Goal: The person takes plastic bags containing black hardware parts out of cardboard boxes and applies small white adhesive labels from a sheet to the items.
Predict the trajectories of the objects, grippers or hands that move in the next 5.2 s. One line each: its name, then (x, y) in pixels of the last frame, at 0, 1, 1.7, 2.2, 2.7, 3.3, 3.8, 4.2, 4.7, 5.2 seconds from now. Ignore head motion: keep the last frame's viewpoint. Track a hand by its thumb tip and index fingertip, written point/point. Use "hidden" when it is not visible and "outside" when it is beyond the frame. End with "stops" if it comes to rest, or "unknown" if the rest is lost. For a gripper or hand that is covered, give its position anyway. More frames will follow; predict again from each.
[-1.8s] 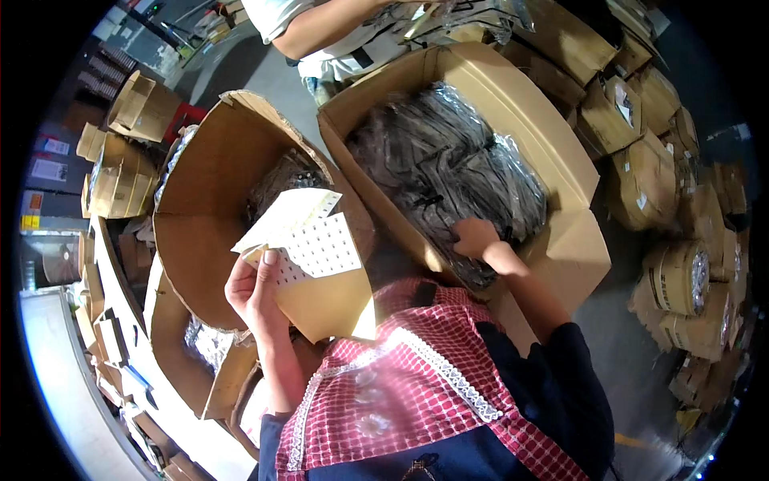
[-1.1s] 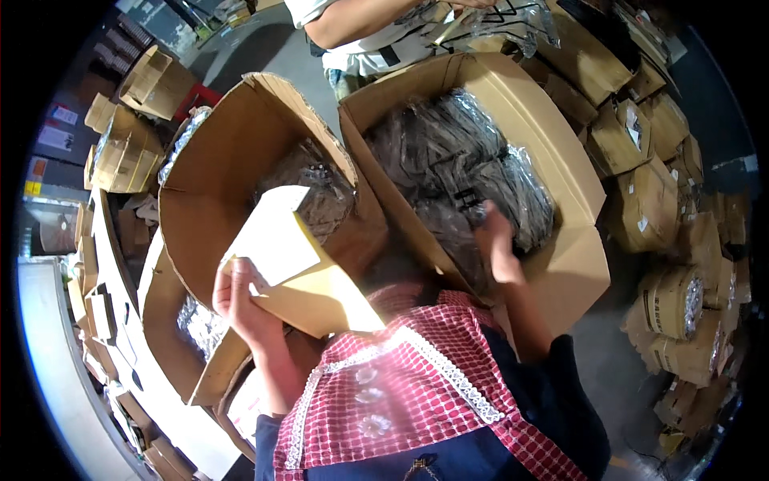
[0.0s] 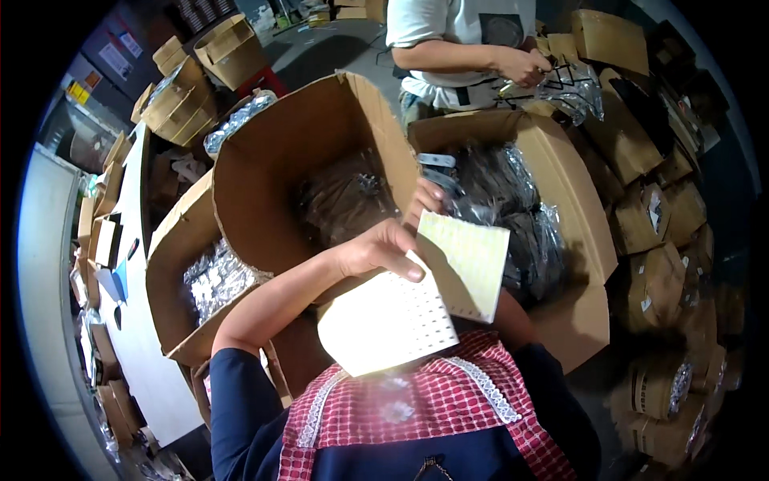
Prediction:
large yellow sheet of white labels: (390, 319) (355, 309) (372, 319) (375, 323) (365, 330) (273, 304) (284, 312) (283, 319) (312, 340) (199, 362)
small, nearly used-up label sheet: (463, 262) (389, 210) (413, 226) (413, 232) (411, 251) (298, 257) (306, 260) (304, 265) (383, 253) (188, 288)
clear bag with black hardware: (435, 198) (345, 192) (360, 196) (373, 197) (352, 193) (334, 240) (347, 237) (335, 249) (348, 186) (336, 135)
left hand: (421, 276)/(427, 270) (379, 254)/(382, 254) (397, 254)/(400, 255) (401, 270)/(401, 267) (367, 294)/(376, 285) (290, 286)/(307, 280) (297, 291)/(316, 288) (302, 286)/(322, 283) (313, 287)/(337, 283) (174, 321)/(181, 329)
right hand: (443, 191)/(440, 199) (410, 268)/(414, 251) (389, 158)/(396, 154) (395, 117)/(411, 111) (403, 115)/(390, 103) (376, 148)/(363, 128) (380, 150)/(391, 136) (373, 125)/(376, 126) (355, 239)/(330, 237) (262, 59)/(259, 69)

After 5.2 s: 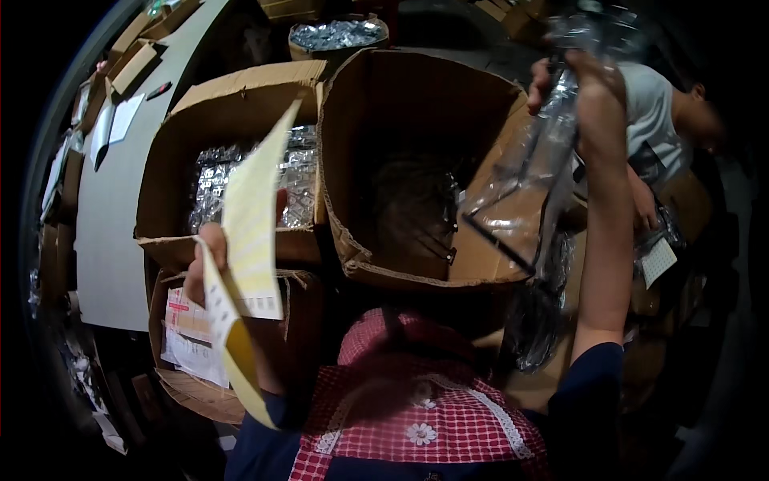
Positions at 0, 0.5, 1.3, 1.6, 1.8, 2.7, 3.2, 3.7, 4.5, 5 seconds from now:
large yellow sheet of white labels: (234, 337) (248, 313) (274, 249) (370, 255) (343, 257) (366, 290) (508, 357) (462, 382) (437, 368) (441, 368)
small, nearly used-up label sheet: (256, 216) (297, 216) (402, 140) (443, 116) (421, 135) (450, 206) (591, 318) (548, 313) (486, 269) (486, 260)
clear bag with black hardware: (529, 168) (407, 220) (465, 223) hidden hidden hidden hidden hidden hidden hidden
clear bag with black hardware: hidden hidden (530, 326) (530, 326) (529, 328) (603, 353) (620, 396) (600, 336) (508, 284) (527, 268)
left hand: (212, 259)/(215, 270) (212, 232)/(223, 246) (237, 180)/(223, 147) (342, 161)/(342, 128) (328, 164)/(331, 136) (380, 196)/(389, 185) (536, 312)/(545, 312) (511, 345)/(519, 335) (467, 305)/(467, 302) (465, 302)/(461, 298)
right hand: (554, 50)/(528, 45) (404, 241)/(404, 229) (496, 337)/(509, 327) (491, 333)/(498, 324) (512, 335)/(515, 327) (582, 358)/(582, 350) (561, 323)/(569, 316) (545, 291)/(530, 263) (491, 279)/(489, 256) (495, 333)/(505, 316)

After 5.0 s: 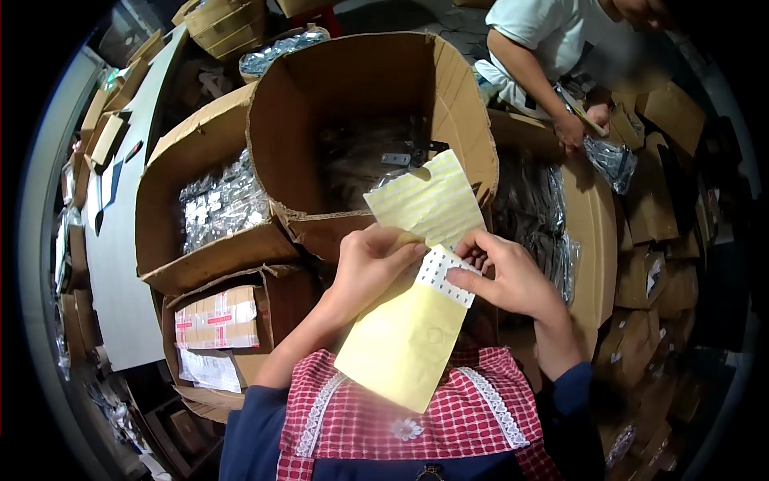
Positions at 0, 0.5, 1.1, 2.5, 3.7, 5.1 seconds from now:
clear bag with black hardware: (402, 168) (414, 169) (411, 172) (399, 176) (413, 172) (410, 150)
right hand: (457, 274)/(467, 255) (463, 274)/(466, 266) (477, 254)/(476, 250) (434, 137)/(447, 130) (472, 158)/(471, 151) (422, 144)/(435, 131)

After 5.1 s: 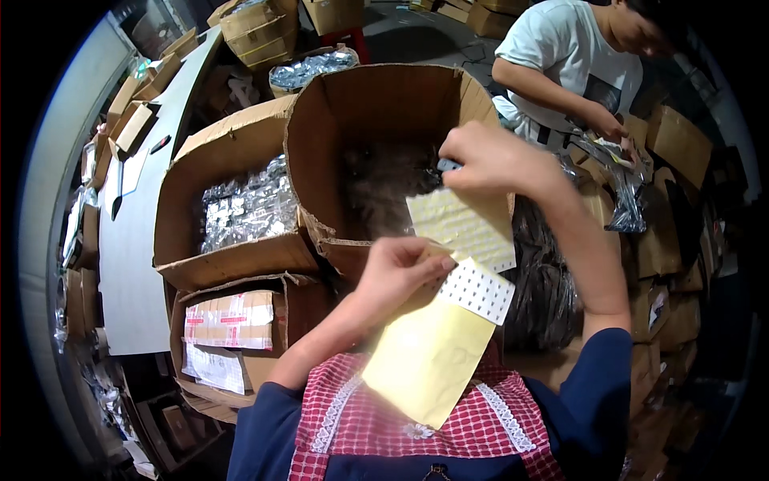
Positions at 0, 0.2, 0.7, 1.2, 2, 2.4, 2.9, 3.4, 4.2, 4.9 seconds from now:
large yellow sheet of white labels: (439, 337) (413, 294) (218, 276) (279, 240) (335, 247) (361, 231) (392, 273) (427, 283) (458, 299) (467, 293)
small, nearly used-up label sheet: (463, 228) (412, 155) (242, 162) (322, 159) (429, 163) (474, 190) (491, 205) (528, 235) (524, 232) (469, 191)
clear bag with black hardware: (447, 178) (473, 119) (402, 191) (437, 197) hidden hidden hidden hidden hidden hidden
clear bag with black hardware: hidden hidden hidden (528, 305) (567, 309) (564, 297) (543, 335) (470, 290) (467, 188) (424, 176)
left hand: (448, 263)/(450, 263) (357, 206)/(368, 193) (197, 225)/(207, 197) (261, 198)/(275, 178) (339, 171)/(361, 177) (391, 174)/(412, 179) (417, 198)/(439, 197) (462, 214)/(469, 233) (473, 225)/(483, 222) (449, 230)/(455, 221)
right hand: (453, 174)/(465, 163) (473, 104)/(472, 105) (454, 169)/(462, 177) (545, 251)/(549, 250) (584, 305)/(581, 301) (590, 302)/(586, 300) (548, 371)/(542, 356) (505, 300)/(492, 290) (604, 244)/(598, 227) (538, 263)/(549, 256)

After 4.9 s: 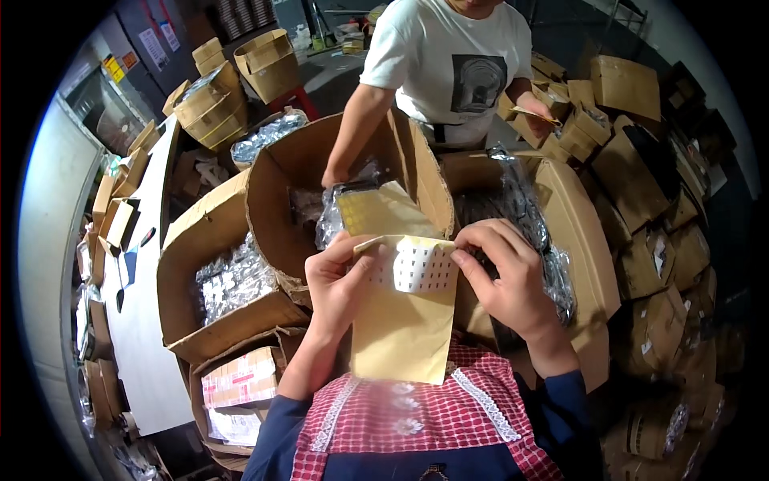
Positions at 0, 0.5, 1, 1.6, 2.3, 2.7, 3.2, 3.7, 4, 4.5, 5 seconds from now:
large yellow sheet of white labels: (406, 301) (405, 308) (405, 310) (303, 296) (297, 262) (279, 273) (199, 268) (266, 300) (331, 283) (413, 297) (418, 309)
small, nearly used-up label sheet: (384, 213) (382, 222) (384, 226) (380, 233) (378, 228) (352, 234) (260, 188) (301, 225) (318, 209) (412, 208) (431, 251)
clear bag with black hardware: (342, 214) (336, 220) (339, 217) (391, 260) (412, 251) (380, 247) (339, 229) (357, 255) (356, 206) stops
left hand: (377, 252)/(381, 243) (377, 259)/(379, 251) (381, 260)/(385, 249) (323, 228)/(338, 230) (344, 213)/(341, 217) (312, 215)/(308, 232) (204, 210)/(217, 203) (246, 238)/(257, 234) (298, 245)/(300, 238) (402, 264)/(405, 252) (416, 280)/(418, 274)
right hand: (463, 254)/(468, 243) (451, 262)/(451, 242) (457, 257)/(458, 248) (417, 183)/(408, 183) (409, 175)/(405, 172) (388, 192)/(376, 182) (381, 162)/(381, 161) (417, 225)/(422, 230) (391, 191)/(387, 190) (429, 248)/(405, 205) (437, 265)/(417, 227)

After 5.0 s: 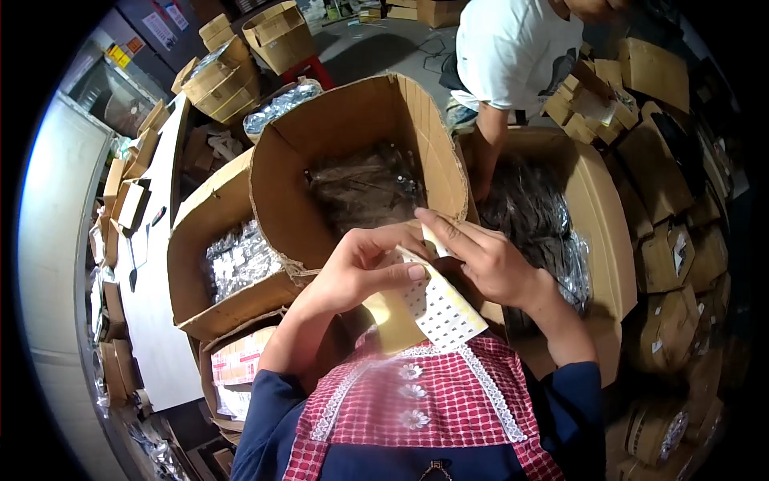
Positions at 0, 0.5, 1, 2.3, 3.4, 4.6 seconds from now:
large yellow sheet of white labels: (421, 307) (412, 294) (414, 285) (416, 284) (407, 239) (372, 176)
small, nearly used-up label sheet: (439, 243) (448, 241) (432, 228) (448, 227) (429, 198) (457, 207)
left hand: (420, 275)/(424, 267) (412, 244)/(413, 235) (413, 251)/(415, 239) (410, 236)/(414, 230) (382, 223)/(389, 206) (354, 227)/(350, 196)
right hand: (446, 256)/(423, 215) (443, 253)/(426, 211) (445, 238)/(426, 205) (446, 229)/(444, 221) (446, 237)/(443, 215) (482, 205)/(471, 189)

